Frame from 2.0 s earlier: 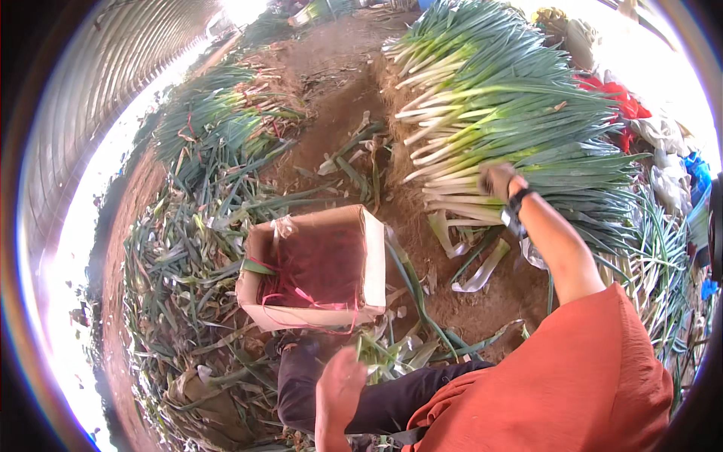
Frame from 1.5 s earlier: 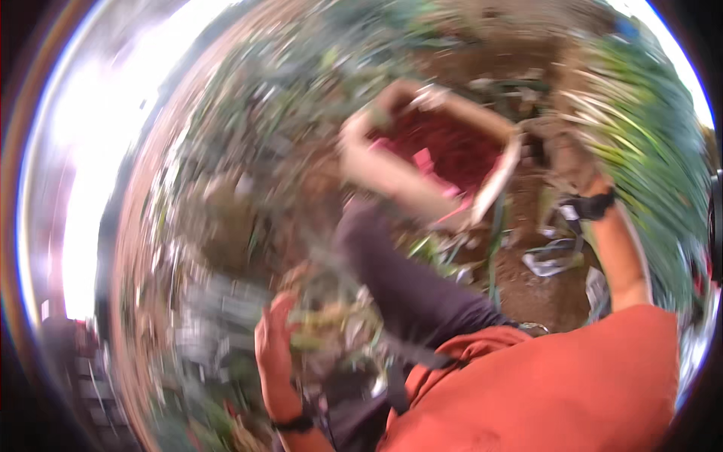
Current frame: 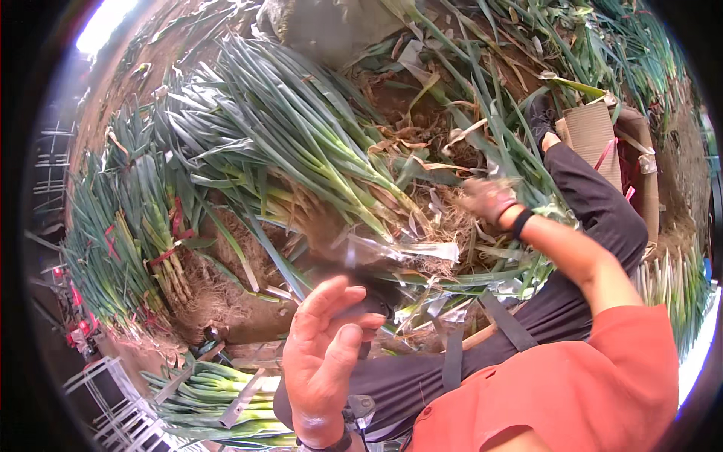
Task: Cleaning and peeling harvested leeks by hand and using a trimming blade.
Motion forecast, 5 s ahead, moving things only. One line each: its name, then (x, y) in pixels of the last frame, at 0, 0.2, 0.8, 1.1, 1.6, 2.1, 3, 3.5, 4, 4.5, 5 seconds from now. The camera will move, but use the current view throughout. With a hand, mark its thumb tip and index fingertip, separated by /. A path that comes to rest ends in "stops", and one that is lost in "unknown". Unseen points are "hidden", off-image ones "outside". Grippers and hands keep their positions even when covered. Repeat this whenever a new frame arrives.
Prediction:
leek with long curved white stalk: (361, 172) (365, 170) (399, 312) (309, 306) (205, 289) (362, 298) (456, 405) (388, 340) (394, 331) (473, 398) (349, 278)
left hand: (352, 329)/(333, 281) (358, 323)/(342, 276) (334, 241)/(335, 220) (257, 239)/(292, 211) (136, 321)/(151, 286) (329, 195)/(331, 183) (467, 255)/(471, 257) (336, 194)/(363, 186) (348, 197)/(360, 190) (483, 273)/(480, 260) (296, 199)/(323, 197)
right hand: (461, 202)/(470, 190) (414, 223)/(425, 205) (431, 232)/(423, 229) (413, 326)/(403, 314) (465, 260)/(467, 247) (441, 311)/(440, 292) (473, 249)/(459, 265) (479, 292)/(463, 312) (483, 286)/(470, 305) (477, 253)/(465, 272) (459, 284)/(451, 284)

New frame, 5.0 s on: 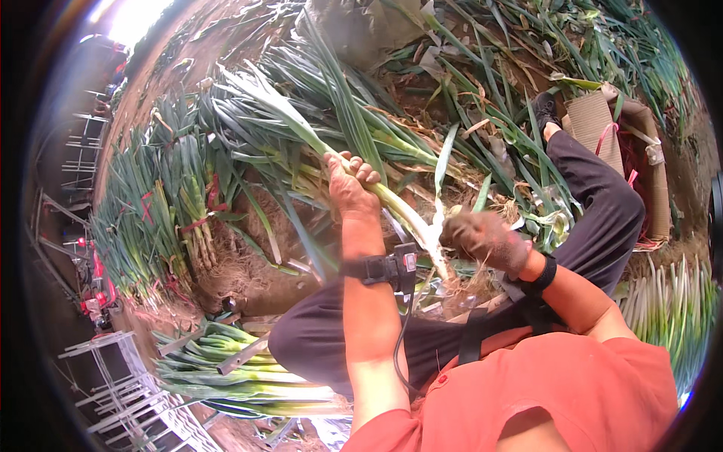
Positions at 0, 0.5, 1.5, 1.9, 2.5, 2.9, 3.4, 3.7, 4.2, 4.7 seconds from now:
leek with long curved white stalk: (345, 165) (296, 180) (232, 226) (248, 215) (231, 231) (236, 215) (248, 211) (241, 229) (263, 216) (402, 179)
left hand: (323, 155)/(344, 156) (254, 166)/(275, 161) (194, 203)/(205, 194) (225, 189)/(238, 182) (186, 211)/(195, 205) (208, 185)/(214, 177) (211, 177)/(218, 189) (186, 204)/(194, 213) (232, 168)/(232, 186) (373, 141)/(381, 139)
right hand: (452, 229)/(447, 234) (447, 240)/(469, 265) (349, 215)/(346, 184) (335, 222)/(337, 211) (506, 145)/(500, 144) (436, 165)/(442, 125) (403, 240)/(408, 232) (459, 243)/(465, 240) (476, 193)/(477, 185) (411, 213)/(410, 215)

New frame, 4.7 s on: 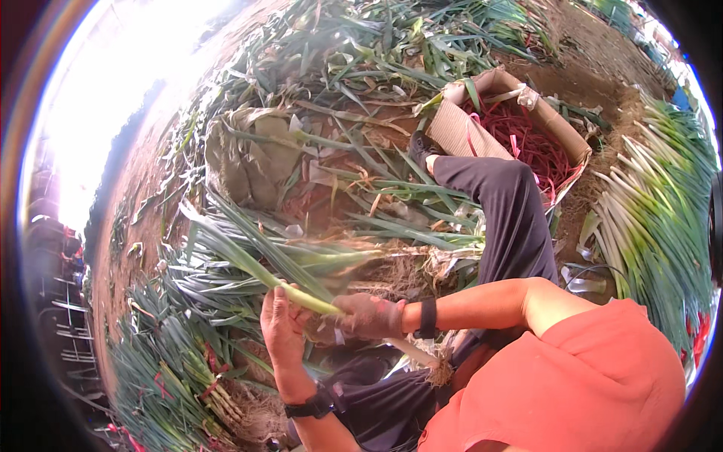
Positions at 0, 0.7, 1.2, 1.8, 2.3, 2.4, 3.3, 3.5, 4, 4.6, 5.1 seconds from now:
leek with long curved white stalk: (311, 302) (661, 121) hidden hidden hidden hidden hidden hidden hidden hidden hidden
thick leek with bushy roots: (333, 262) (333, 262) (333, 262) (325, 258) (316, 254) (307, 247) (327, 280) (329, 279) (328, 258) (330, 261) (338, 258)
left hand: (275, 291)/(283, 283) (282, 291)/(281, 286) (290, 301)/(296, 306) (278, 326)/(284, 318) (281, 322)/(287, 314) (286, 314)/(292, 308) (334, 285)/(331, 276) (338, 277)/(339, 270) (396, 280)/(396, 281) (316, 257)/(324, 252) (349, 264)/(358, 261)
right hand: (329, 320)/(335, 320) (660, 116)/(652, 115) (572, 147)/(565, 148) (373, 252)/(377, 247) (385, 249)/(391, 241) (378, 247)/(384, 240) (412, 291)/(406, 278) (403, 291)/(400, 287) (381, 272)/(383, 285) (392, 276)/(385, 297) (394, 272)/(392, 290)

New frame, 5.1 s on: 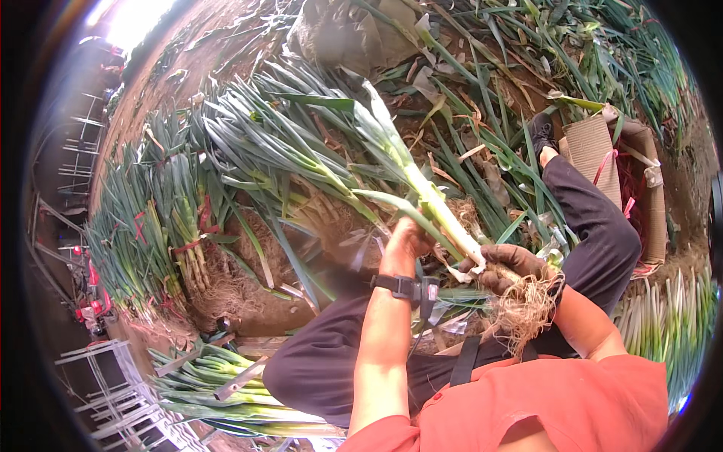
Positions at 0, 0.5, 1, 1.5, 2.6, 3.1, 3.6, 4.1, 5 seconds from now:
thick leek with bushy roots: (420, 184) (421, 176) (404, 193) (417, 184) (417, 187) (415, 194) (427, 189) (397, 180) (371, 190)
left hand: (425, 197)/(436, 199) (433, 250)/(425, 252) (441, 207)/(439, 195) (467, 178)/(468, 175) (467, 271)/(466, 270) (410, 192)/(412, 193) (444, 219)/(441, 222) (376, 189)/(393, 185) (359, 184)/(361, 182)
right hand: (486, 249)/(470, 264) (479, 246)/(476, 258) (464, 266)/(472, 264) (463, 254)/(466, 256) (466, 255)/(466, 257) (461, 265)/(463, 265) (468, 249)/(473, 253) (461, 267)/(457, 249) (460, 278)/(453, 264)

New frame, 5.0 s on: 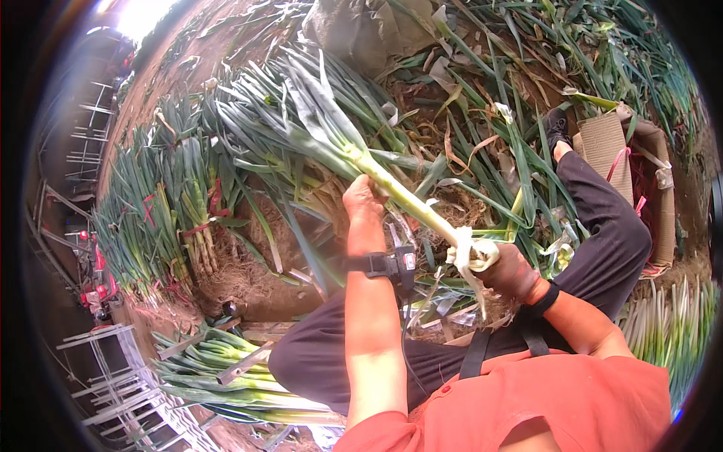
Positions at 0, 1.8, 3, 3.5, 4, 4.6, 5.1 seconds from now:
thick leek with bushy roots: (382, 177) (400, 173) (289, 180) (237, 214) (260, 207) (233, 214) (230, 229)
left hand: (370, 171)/(372, 169) (469, 201)/(461, 201) (250, 146)/(272, 154) (192, 189)/(210, 196) (211, 167)/(236, 174) (175, 200)/(195, 208) (191, 199)/(202, 213)
right hand: (471, 268)/(465, 253) (472, 254)/(470, 243) (421, 287)/(406, 278) (537, 294)/(537, 276) (330, 255)/(321, 251) (487, 242)/(498, 215) (415, 335)/(422, 337)

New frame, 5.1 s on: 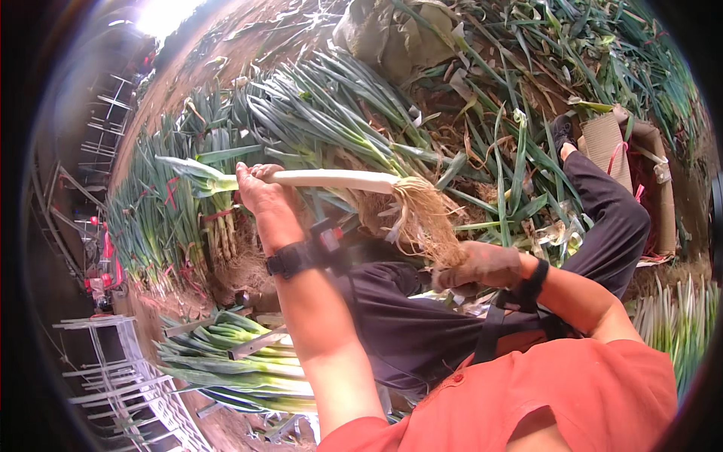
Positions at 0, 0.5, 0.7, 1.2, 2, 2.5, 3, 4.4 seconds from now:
thick leek with bushy roots: (282, 177) (279, 196) (285, 182) (421, 140) hidden hidden hidden hidden
unpeeled leek with dry brown skin: hidden hidden hidden hidden hidden hidden (431, 109) (418, 129)
left hand: (237, 161)/(248, 173) (237, 176)/(248, 188) (241, 157)/(254, 164) (437, 125)/(432, 133) (398, 162)/(402, 158) (438, 172)/(434, 185) (368, 163)/(370, 153) (412, 201)/(410, 182)
right hand: (445, 282)/(450, 289) (576, 276)/(568, 291) (538, 215)/(534, 213) (479, 146)/(471, 147) unknown

